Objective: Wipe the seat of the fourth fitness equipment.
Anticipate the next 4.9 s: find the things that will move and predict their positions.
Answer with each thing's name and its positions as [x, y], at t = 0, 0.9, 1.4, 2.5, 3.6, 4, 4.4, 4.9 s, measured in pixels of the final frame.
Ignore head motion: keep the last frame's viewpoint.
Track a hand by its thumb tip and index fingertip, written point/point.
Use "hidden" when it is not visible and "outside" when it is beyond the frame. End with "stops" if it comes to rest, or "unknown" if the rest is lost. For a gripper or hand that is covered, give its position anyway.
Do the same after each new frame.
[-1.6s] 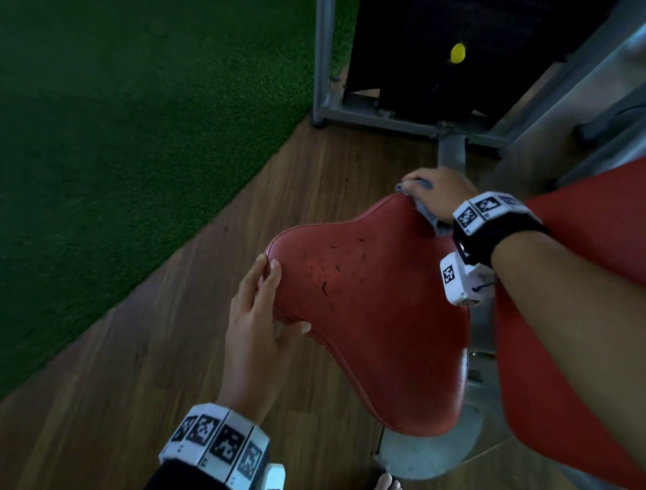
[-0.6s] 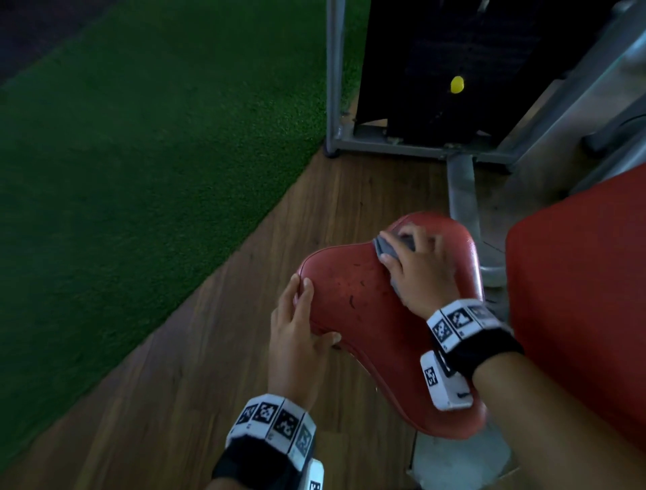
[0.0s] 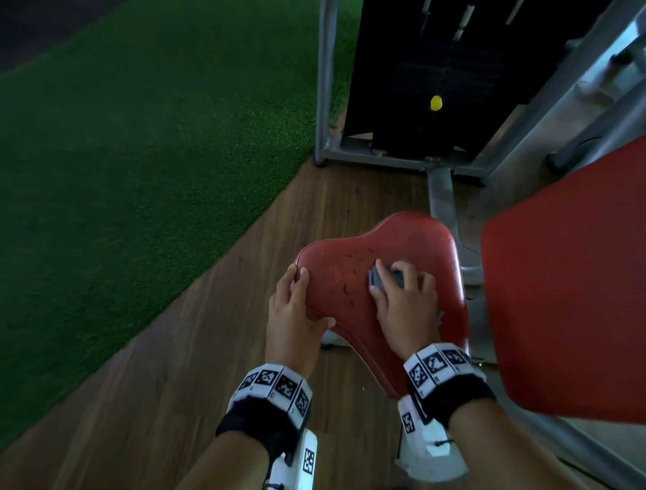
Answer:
grey cleaning cloth: [386, 277] [372, 251] [359, 254] [370, 289] [373, 247] [346, 254] [357, 251] [333, 256]
left hand: [331, 322]/[305, 267] [328, 321]/[303, 267] [328, 314]/[303, 268] [377, 292]/[365, 251] [390, 248]/[366, 224] [354, 241]/[351, 223] [369, 246]/[372, 222] [347, 246]/[347, 224]
right hand: [374, 289]/[381, 266] [365, 265]/[368, 241] [357, 267]/[352, 242] [419, 291]/[433, 266] [414, 322]/[452, 295] stops

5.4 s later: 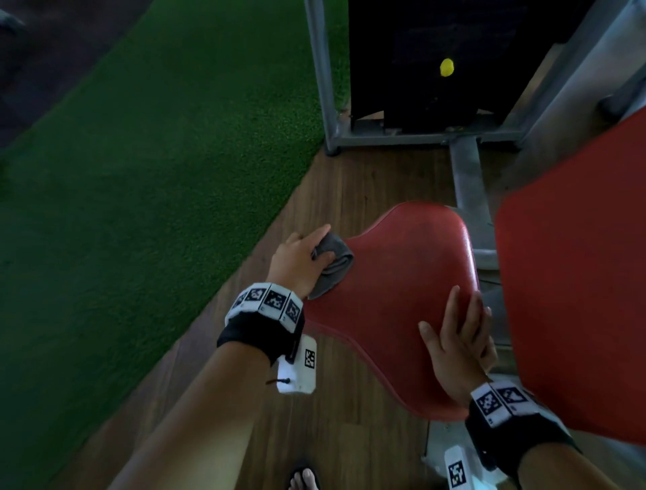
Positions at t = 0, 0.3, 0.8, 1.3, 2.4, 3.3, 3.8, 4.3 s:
grey cleaning cloth: [331, 263] [318, 273] [313, 281] [309, 288] [309, 313] [332, 340] [309, 323] [374, 364]
left hand: [330, 249]/[326, 222] [313, 265]/[298, 234] [307, 276]/[289, 246] [306, 283]/[287, 250] [316, 319]/[271, 298] [338, 356]/[327, 334] [306, 347]/[301, 321] [371, 385]/[369, 363]
right hand: [421, 323]/[457, 289] [422, 324]/[456, 290] [419, 325]/[453, 289] [421, 326]/[453, 289] [420, 326]/[452, 288] [449, 381]/[460, 332] stops

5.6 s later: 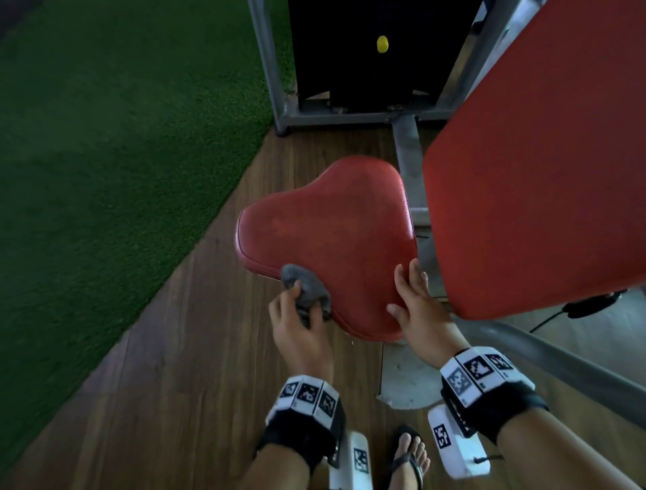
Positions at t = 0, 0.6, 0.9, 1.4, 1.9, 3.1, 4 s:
grey cleaning cloth: [308, 290] [339, 255] [316, 250] [379, 273] [369, 342] [365, 347] [393, 339]
left hand: [315, 306]/[302, 289] [350, 246]/[334, 201] [267, 244]/[265, 218] [270, 264]/[262, 222] [270, 263]/[263, 223] [271, 265]/[264, 225] [273, 267]/[266, 228]
right hand: [388, 304]/[399, 263] [400, 270]/[408, 237] [299, 263]/[317, 222] [369, 276]/[384, 245] [358, 342]/[402, 323] [360, 344]/[404, 327] [390, 333]/[423, 301]

